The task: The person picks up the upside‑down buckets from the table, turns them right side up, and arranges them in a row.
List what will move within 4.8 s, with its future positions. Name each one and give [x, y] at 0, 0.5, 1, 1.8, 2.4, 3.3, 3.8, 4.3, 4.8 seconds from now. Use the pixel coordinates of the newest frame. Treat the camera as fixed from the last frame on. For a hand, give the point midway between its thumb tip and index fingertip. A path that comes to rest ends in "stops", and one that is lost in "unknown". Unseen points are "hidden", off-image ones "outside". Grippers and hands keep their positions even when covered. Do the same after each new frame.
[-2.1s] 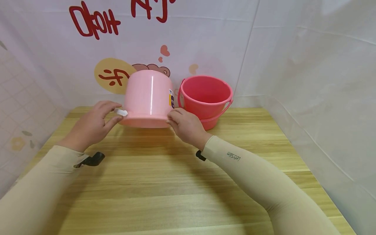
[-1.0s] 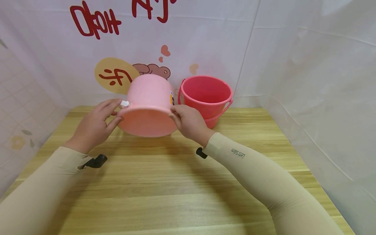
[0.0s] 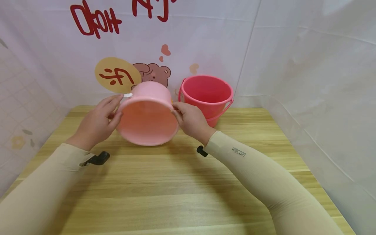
left hand: [122, 104] [124, 104] [124, 101] [121, 105] [119, 102] [116, 99] [116, 102] [117, 104] [120, 109]
right hand: [170, 111] [169, 109] [168, 105] [174, 97] [172, 97] [171, 104] [171, 102] [171, 100] [173, 98]

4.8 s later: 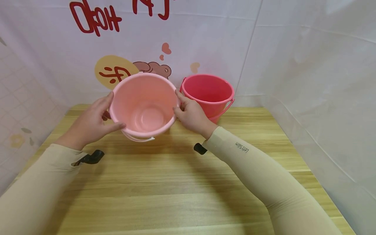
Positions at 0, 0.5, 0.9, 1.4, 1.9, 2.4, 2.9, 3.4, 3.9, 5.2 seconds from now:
light pink bucket with white handle: [145, 108] [145, 106] [146, 105] [146, 104] [148, 104] [148, 104] [149, 104] [149, 105] [149, 104] [151, 101]
left hand: [120, 108] [120, 108] [120, 104] [122, 103] [123, 99] [123, 96] [124, 93] [124, 92] [124, 91] [126, 87]
right hand: [173, 98] [168, 103] [166, 103] [167, 103] [167, 101] [165, 98] [164, 94] [166, 94] [165, 93] [168, 91]

